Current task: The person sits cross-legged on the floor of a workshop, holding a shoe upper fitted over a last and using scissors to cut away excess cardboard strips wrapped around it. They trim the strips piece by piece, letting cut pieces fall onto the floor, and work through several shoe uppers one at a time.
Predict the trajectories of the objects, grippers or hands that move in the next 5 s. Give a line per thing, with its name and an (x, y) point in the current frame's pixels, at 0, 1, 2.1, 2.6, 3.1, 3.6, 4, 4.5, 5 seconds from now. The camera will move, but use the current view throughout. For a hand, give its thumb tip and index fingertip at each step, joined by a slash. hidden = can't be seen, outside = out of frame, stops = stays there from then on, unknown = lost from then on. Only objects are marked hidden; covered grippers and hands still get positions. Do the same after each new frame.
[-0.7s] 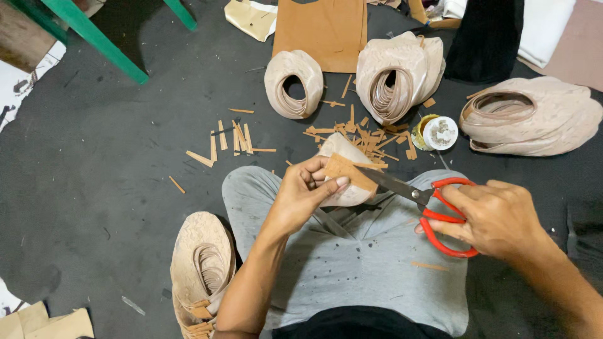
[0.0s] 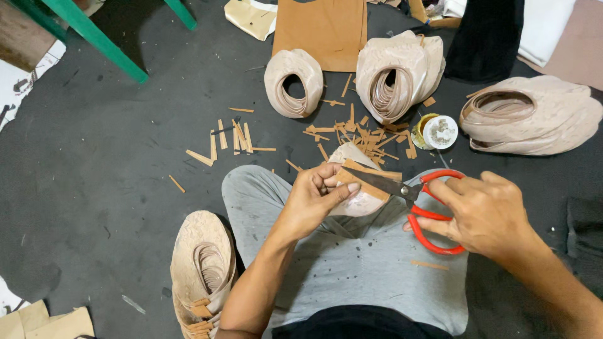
red-handled scissors: (410, 193) (414, 193) (418, 195) (431, 185) (433, 150) (443, 171) (433, 190) (422, 192) (424, 195)
beige shoe upper with tan strip: (358, 181) (354, 179) (349, 172) (351, 168) (373, 185) (352, 176) (354, 174) (355, 173) (360, 179)
left hand: (355, 188)/(359, 173) (353, 189)/(352, 170) (353, 188)/(355, 166) (350, 174)/(351, 156) (359, 189)/(337, 151) (355, 179)/(349, 169) (350, 178)/(343, 169) (352, 181)/(346, 170) (346, 177)/(353, 166)
right hand: (412, 225)/(433, 187) (416, 228)/(439, 188) (420, 227)/(443, 186) (423, 211)/(447, 194) (411, 188)/(415, 167) (429, 203)/(454, 184) (433, 225)/(456, 175) (424, 224)/(448, 183) (426, 227)/(455, 194)

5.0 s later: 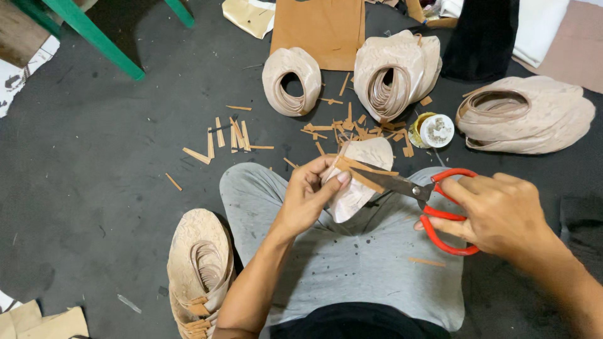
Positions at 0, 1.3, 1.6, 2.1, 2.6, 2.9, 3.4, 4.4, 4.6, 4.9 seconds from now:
red-handled scissors: (421, 193) (432, 179) (406, 188) (410, 182) (403, 187) (397, 190) (398, 190) (401, 187) (401, 187) (384, 185)
beige shoe upper with tan strip: (358, 177) (342, 165) (341, 155) (275, 70) (291, 80) stops
beige shoe upper with tan strip: (200, 260) (200, 260) (200, 260) (200, 260) (200, 260) (196, 258) (187, 262) (152, 242) (164, 245) (147, 241)
left hand: (344, 175)/(351, 164) (339, 169)/(339, 149) (333, 166)/(328, 140) (300, 99)/(295, 96) (279, 110)/(269, 89) (214, 230)/(201, 231) (184, 259)/(182, 266) (187, 243)/(165, 242) (148, 244)/(138, 240) (128, 257)/(139, 255)
right hand: (423, 225)/(451, 192) (425, 206)/(439, 188) (396, 218)/(421, 192) (398, 192)/(407, 188) (399, 199)/(403, 193) (389, 202)/(399, 197) (396, 201)/(400, 192) (394, 200)/(402, 193) (396, 200)/(404, 193) (362, 201)/(372, 196)

